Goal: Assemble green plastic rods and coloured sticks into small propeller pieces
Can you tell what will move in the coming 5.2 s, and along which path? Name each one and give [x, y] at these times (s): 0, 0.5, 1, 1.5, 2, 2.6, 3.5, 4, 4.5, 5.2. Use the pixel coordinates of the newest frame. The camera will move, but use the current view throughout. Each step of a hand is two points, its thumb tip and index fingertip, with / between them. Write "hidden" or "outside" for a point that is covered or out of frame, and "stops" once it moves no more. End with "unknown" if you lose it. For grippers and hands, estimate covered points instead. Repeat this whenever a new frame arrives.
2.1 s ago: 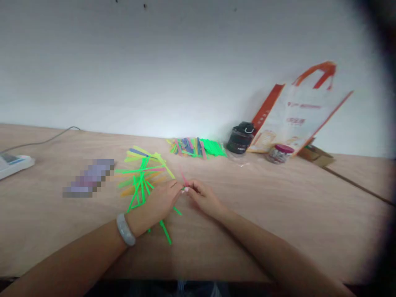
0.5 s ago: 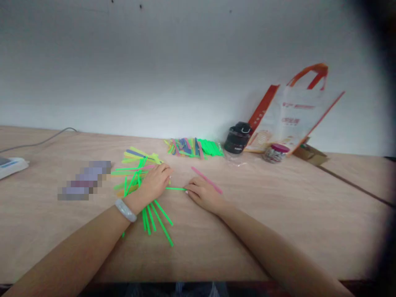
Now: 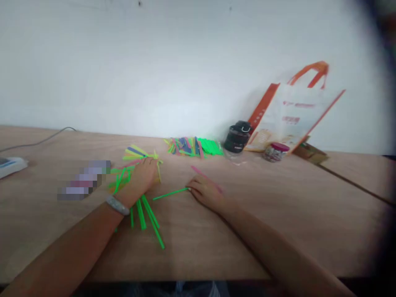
green plastic rod: [172, 194] [172, 194] [172, 194] [184, 217] [184, 217] [184, 217] [178, 190] [171, 190] [174, 188] [174, 188]
yellow propeller blade: [158, 166] [165, 175] [166, 176] [185, 178] [186, 175] [193, 176] [203, 176] stops
green plastic rod: hidden [154, 170] [154, 173] [170, 179] [171, 180] [172, 196] [175, 188] [171, 188] [176, 187] [176, 187]
bunch of green-stemmed toy propellers: [132, 180] [133, 182] [131, 184] [131, 184] [131, 184] [131, 184] [131, 184] [131, 188] [132, 188] [135, 182]
left hand: [152, 168]/[157, 163] [153, 171]/[155, 171] [163, 175]/[163, 174] [180, 179]/[182, 176] [181, 180]/[182, 179] [188, 196]/[194, 196] [181, 185]/[185, 181] [125, 179]/[112, 187] [134, 194]/[126, 201] [138, 179]/[130, 184]
right hand: [191, 188]/[186, 189] [190, 187]/[185, 188] [187, 187]/[185, 188] [184, 180]/[181, 178] [185, 179]/[180, 178] [204, 173]/[202, 175] [190, 189]/[186, 189] [181, 193]/[179, 193] [142, 222]/[142, 213] [143, 203]/[134, 195]

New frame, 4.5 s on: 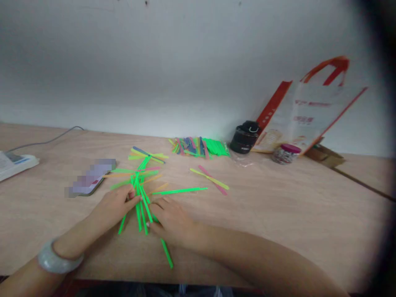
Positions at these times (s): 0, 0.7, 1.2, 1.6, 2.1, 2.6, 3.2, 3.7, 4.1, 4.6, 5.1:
bunch of green-stemmed toy propellers: [139, 190] [140, 183] [148, 170] [145, 169] [150, 173] stops
pink propeller blade: hidden hidden hidden [155, 152] [189, 163] [193, 177] [196, 172] [212, 175] [214, 178] stops
green plastic rod: hidden hidden hidden hidden [176, 177] [179, 187] [178, 189] [186, 191] [184, 191] [176, 190] [176, 190]
left hand: [140, 195]/[131, 201] [144, 180]/[136, 185] [144, 170]/[143, 169] [141, 166]/[143, 165] [179, 177]/[183, 174] [188, 183]/[189, 186] [190, 178]/[189, 188] [190, 194]/[198, 191] [179, 190]/[187, 184] [166, 173]/[169, 170] [173, 178]/[173, 176]
right hand: [147, 224]/[147, 214] [149, 205]/[140, 196] [151, 181]/[148, 178] [161, 174]/[154, 173] [188, 164]/[183, 167] [191, 178]/[193, 187] [200, 167]/[197, 175] [208, 172]/[206, 176] [193, 188]/[187, 185] [192, 189]/[188, 189] [188, 191]/[185, 186]

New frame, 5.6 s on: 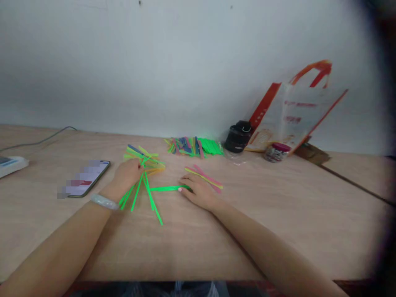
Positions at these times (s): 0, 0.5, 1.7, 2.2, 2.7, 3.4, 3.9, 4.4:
green propeller blade: hidden [186, 173] [186, 174] [208, 174] [207, 174] hidden hidden [208, 175]
green plastic rod: [132, 186] [171, 183] [166, 181] [176, 186] [177, 188] [175, 187] [175, 187] hidden
green plastic rod: hidden hidden hidden hidden hidden hidden [135, 187] [168, 176]
left hand: [141, 166]/[139, 170] [177, 181]/[177, 183] [184, 177]/[174, 188] [189, 187]/[200, 186] [181, 188]/[188, 189] [171, 181]/[177, 179] [140, 166]/[136, 170] [177, 173]/[177, 173]
right hand: [181, 189]/[178, 183] [187, 172]/[186, 186] [183, 175]/[183, 185] [208, 168]/[204, 169] [203, 172]/[203, 175] [194, 177]/[191, 173] [193, 178]/[191, 176] [190, 170]/[185, 179]

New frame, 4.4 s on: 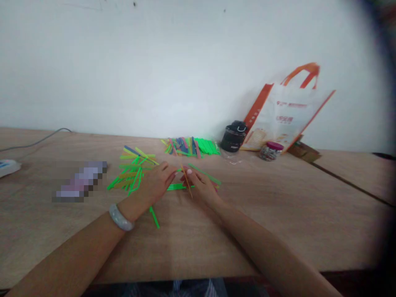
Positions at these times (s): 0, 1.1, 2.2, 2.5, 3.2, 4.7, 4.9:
orange propeller blade: [186, 177] [186, 174] [202, 173] [201, 173] [202, 173] hidden hidden
green plastic rod: [166, 177] [166, 182] [173, 184] [173, 185] [174, 186] hidden hidden
left hand: [175, 173]/[175, 173] [181, 177]/[180, 181] [178, 188]/[184, 188] [179, 188]/[183, 187] [177, 188]/[181, 185] [181, 180]/[183, 178] [181, 179]/[181, 179]
right hand: [187, 170]/[183, 178] [185, 172]/[187, 180] [201, 170]/[202, 173] [200, 172]/[201, 174] [200, 173]/[200, 173] [183, 175]/[185, 182] [183, 174]/[185, 181]

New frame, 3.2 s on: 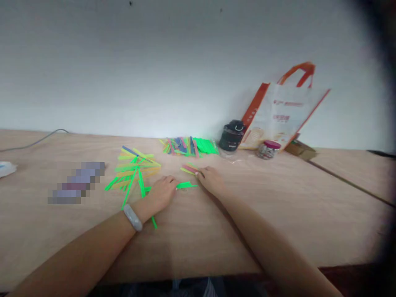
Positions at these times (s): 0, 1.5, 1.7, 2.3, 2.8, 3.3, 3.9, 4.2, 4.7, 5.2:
orange propeller blade: hidden [183, 173] [183, 173] [182, 173] [185, 172] [205, 171] [201, 172] hidden hidden hidden
green plastic rod: hidden [158, 186] [157, 188] [156, 188] [155, 187] [166, 185] [170, 185] [168, 184] hidden hidden
left hand: [175, 188]/[179, 185] [178, 179]/[180, 178] [178, 179]/[179, 178] [177, 179]/[177, 179] [175, 174]/[174, 180] [185, 178]/[190, 180] [178, 187]/[181, 178] [146, 169]/[140, 172] [142, 170]/[140, 172] [146, 163]/[147, 160]
right hand: [197, 172]/[198, 172] [180, 175]/[182, 181] [181, 174]/[183, 181] [180, 175]/[181, 181] [186, 168]/[187, 176] [207, 166]/[204, 169] [201, 169]/[202, 171] [194, 169]/[193, 169] [188, 174]/[185, 172] [188, 172]/[184, 170]

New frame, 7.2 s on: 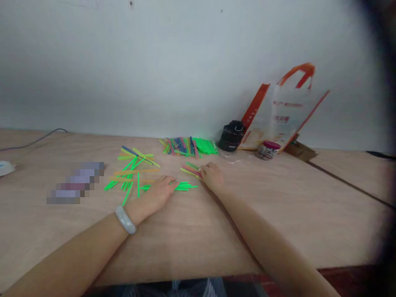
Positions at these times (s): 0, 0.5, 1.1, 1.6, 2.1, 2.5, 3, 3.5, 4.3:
orange propeller blade: hidden hidden [140, 175] [183, 181] [182, 175] [181, 177] [183, 173] [204, 172] [202, 173]
green plastic rod: hidden hidden [120, 215] [155, 184] [154, 189] [154, 190] [158, 187] [166, 186] [166, 184]
left hand: [171, 188]/[181, 185] [173, 190]/[179, 186] [140, 172]/[140, 171] [168, 179]/[171, 178] [176, 182]/[177, 181] [177, 181]/[176, 184] [178, 178]/[176, 186] [177, 190]/[184, 189] [140, 182]/[135, 183]
right hand: [201, 169]/[201, 171] [201, 170]/[200, 170] [194, 172]/[192, 172] [183, 170]/[179, 180] [179, 176]/[181, 185] [178, 178]/[182, 186] [180, 175]/[181, 184] [205, 165]/[203, 169] [202, 169]/[202, 169]

